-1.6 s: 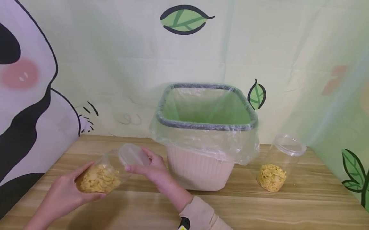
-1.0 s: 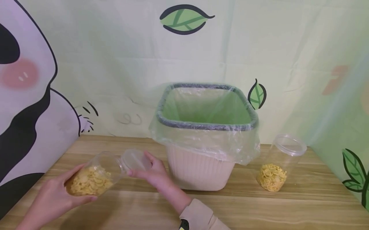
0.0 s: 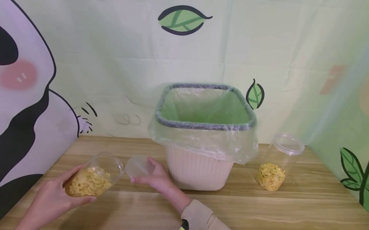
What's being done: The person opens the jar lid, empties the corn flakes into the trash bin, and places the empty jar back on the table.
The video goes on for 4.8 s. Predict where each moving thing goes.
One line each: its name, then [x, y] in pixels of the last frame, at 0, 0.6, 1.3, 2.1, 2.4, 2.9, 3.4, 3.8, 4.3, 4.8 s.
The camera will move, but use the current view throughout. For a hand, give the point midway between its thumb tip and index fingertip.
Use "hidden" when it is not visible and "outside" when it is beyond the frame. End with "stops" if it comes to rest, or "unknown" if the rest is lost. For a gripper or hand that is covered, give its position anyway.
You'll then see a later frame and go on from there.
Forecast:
round translucent jar lid: [140, 167] [141, 171] [140, 173] [142, 175] stops
right hand: [143, 163] [143, 165] [143, 168] [145, 169] [145, 169] [146, 170] [146, 171] [145, 170] [145, 169] [142, 169]

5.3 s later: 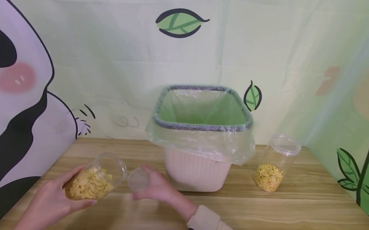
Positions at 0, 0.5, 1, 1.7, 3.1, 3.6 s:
clear plastic jar: [96, 178] [96, 179] [97, 178] [102, 175] [105, 159] [102, 147]
left hand: [95, 179] [96, 179] [96, 179] [102, 177] [104, 162] [100, 152]
right hand: [138, 174] [138, 178] [143, 183] [158, 186] [207, 178] [237, 166]

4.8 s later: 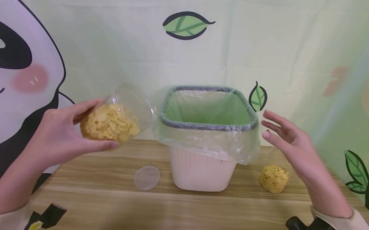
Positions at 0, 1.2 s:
clear plastic jar: [118, 115] [133, 97]
left hand: [115, 123] [131, 104]
right hand: [255, 122] [240, 109]

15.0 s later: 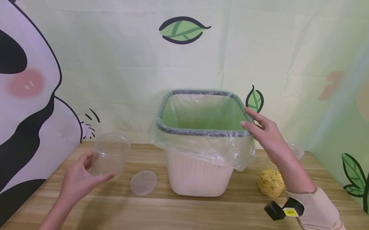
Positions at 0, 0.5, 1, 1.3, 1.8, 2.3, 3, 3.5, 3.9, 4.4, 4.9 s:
clear plastic jar: [110, 157] [110, 163] [111, 168] [114, 170] [118, 172] [118, 173] [115, 174] [112, 175] stops
left hand: [110, 159] [110, 164] [111, 168] [113, 170] [116, 171] [117, 171] [114, 173] [111, 176] stops

